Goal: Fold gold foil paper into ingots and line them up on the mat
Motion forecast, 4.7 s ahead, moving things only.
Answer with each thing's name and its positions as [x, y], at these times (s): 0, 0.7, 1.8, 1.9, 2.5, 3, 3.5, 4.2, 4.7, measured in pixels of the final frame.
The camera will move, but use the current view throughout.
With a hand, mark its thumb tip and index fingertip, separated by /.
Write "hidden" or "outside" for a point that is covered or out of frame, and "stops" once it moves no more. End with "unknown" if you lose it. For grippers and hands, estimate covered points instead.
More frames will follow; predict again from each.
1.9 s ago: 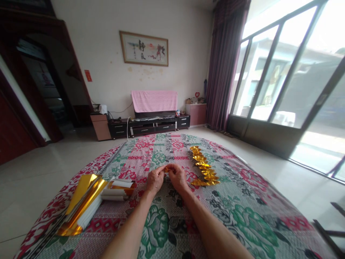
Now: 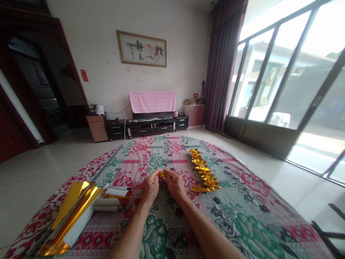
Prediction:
right hand: [167, 173]/[162, 171] [168, 173]/[163, 171] [168, 173]/[162, 171] [167, 174]/[162, 172] [167, 173]/[162, 172] [167, 174]/[161, 172] [168, 179]/[165, 168] [171, 173]/[168, 165] [171, 172]/[166, 171]

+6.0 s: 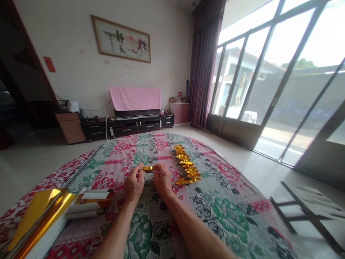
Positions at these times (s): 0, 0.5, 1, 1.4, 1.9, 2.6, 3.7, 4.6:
gold foil ingot: [148, 169] [148, 170] [150, 171] [153, 173] [173, 172] [179, 176] stops
left hand: [141, 170]/[143, 164] [142, 170]/[144, 169] [142, 172]/[145, 170] [146, 173]/[148, 171] [166, 172]/[168, 172] [172, 173]/[174, 173] [173, 172]/[175, 175] [143, 174]/[146, 171]
right hand: [158, 169]/[153, 168] [158, 169]/[153, 168] [160, 172]/[154, 169] [162, 172]/[156, 170] [182, 170]/[176, 170] [187, 174]/[182, 174] [188, 173]/[183, 175] [154, 180]/[147, 177]

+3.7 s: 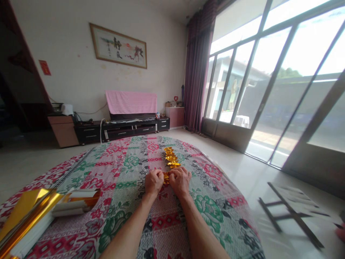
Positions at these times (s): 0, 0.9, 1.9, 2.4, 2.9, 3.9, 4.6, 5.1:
gold foil sheet with white back: [83, 194] [83, 194] hidden hidden [114, 179] [126, 166] [129, 174] [130, 174]
left hand: [160, 172]/[162, 175] [131, 174]/[135, 171] [101, 174]/[106, 167] [99, 176]/[103, 170] [102, 173]/[105, 168] [123, 169]/[124, 167] [122, 178]/[127, 171] [126, 178]/[129, 171]
right hand: [173, 173]/[169, 174] [142, 179]/[135, 177] [101, 193]/[104, 185] [99, 190]/[98, 194] [122, 173]/[117, 172] [130, 166]/[132, 161] [131, 175]/[130, 169] [135, 175]/[134, 169]

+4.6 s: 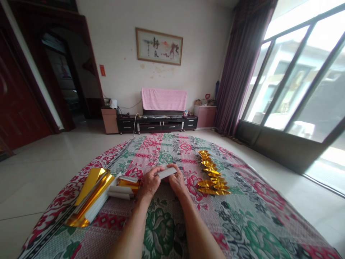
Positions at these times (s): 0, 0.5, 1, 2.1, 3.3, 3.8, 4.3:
left hand: [159, 175]/[164, 168] [163, 175]/[166, 170] [162, 169]/[164, 168] stops
right hand: [168, 174]/[167, 168] [172, 175]/[171, 169] [172, 172]/[169, 170] stops

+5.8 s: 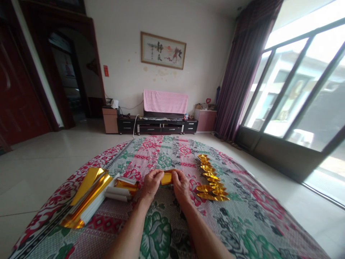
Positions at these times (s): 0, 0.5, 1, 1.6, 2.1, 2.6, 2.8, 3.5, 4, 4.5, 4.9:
right hand: [174, 172]/[171, 172] [170, 174]/[167, 174] [170, 173]/[169, 175] [167, 175]/[165, 174] [166, 176]/[165, 172] [166, 176]/[164, 179] [166, 177]/[163, 181] [163, 182]/[160, 179] [163, 184]/[160, 181] [165, 183]/[160, 181] [165, 179]/[164, 183]

